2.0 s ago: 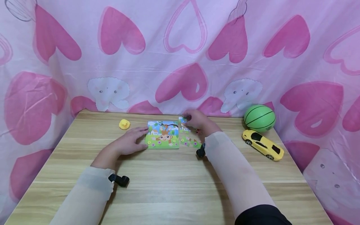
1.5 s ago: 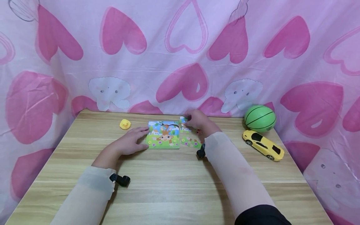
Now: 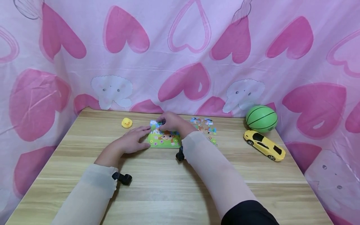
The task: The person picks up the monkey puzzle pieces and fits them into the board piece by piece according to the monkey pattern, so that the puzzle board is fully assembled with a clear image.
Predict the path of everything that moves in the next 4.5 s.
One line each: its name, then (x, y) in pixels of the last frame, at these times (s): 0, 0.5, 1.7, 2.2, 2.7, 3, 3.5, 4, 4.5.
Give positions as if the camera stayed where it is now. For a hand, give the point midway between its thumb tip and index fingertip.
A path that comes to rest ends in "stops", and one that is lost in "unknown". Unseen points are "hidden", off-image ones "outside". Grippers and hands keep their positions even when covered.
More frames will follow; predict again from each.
puzzle edge piece with sky and branch: (195, 121) (195, 121) (195, 121) (195, 121) (195, 119) (196, 119) (189, 117) (173, 122) (166, 124)
right hand: (157, 126) (156, 126) (193, 114) (200, 119) (199, 120) (199, 119) (189, 116) (173, 120) (166, 122)

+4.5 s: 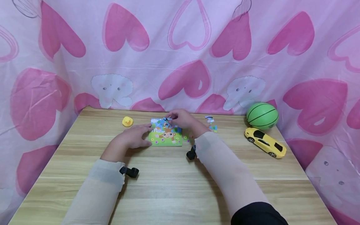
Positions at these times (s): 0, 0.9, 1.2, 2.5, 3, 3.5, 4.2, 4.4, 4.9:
right hand: (167, 120) (165, 123) (165, 123) (188, 114) (207, 114) (212, 118) (212, 118) (212, 117) (210, 115)

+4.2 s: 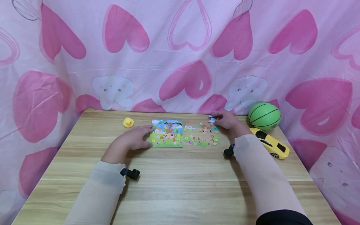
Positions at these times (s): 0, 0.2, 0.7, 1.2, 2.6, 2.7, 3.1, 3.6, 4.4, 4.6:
puzzle corner piece with curved branch: (213, 119) (213, 118) (211, 117) (195, 120) (177, 124) stops
right hand: (214, 119) (214, 118) (211, 116) (195, 118) (176, 124) (175, 124) (175, 126) (175, 125) (182, 122) (185, 123)

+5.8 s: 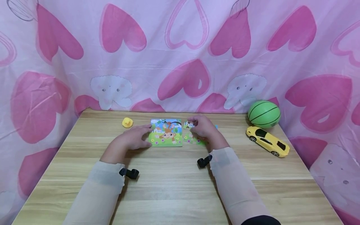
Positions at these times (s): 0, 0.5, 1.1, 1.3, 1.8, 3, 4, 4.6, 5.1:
puzzle piece with white lettering: (188, 125) (181, 125) (160, 130) (157, 130) stops
right hand: (189, 125) (181, 123) (161, 130) (158, 130) (157, 132) (155, 132) (191, 119) (202, 123) (202, 125)

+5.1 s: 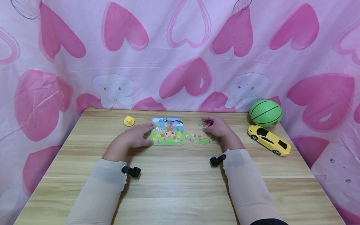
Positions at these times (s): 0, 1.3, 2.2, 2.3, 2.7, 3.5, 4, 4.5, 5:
puzzle piece with monkey face: (204, 124) (183, 130) (168, 130) stops
right hand: (203, 124) (182, 123) (166, 124) (167, 124) (166, 127) (166, 127) (176, 120) (206, 118) (216, 122)

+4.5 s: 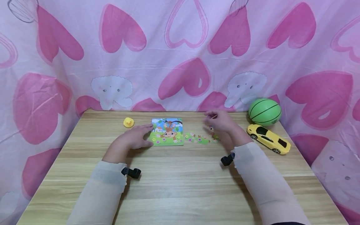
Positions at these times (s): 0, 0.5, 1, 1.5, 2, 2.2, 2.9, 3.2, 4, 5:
puzzle piece with monkey ear and leaf: (212, 128) (212, 126) (213, 125) (212, 124) (194, 124) (185, 125) (176, 128) (176, 128) stops
right hand: (205, 118) (216, 122) (215, 125) (214, 125) (195, 122) (187, 123) (175, 126) (176, 129) (175, 131) (184, 130)

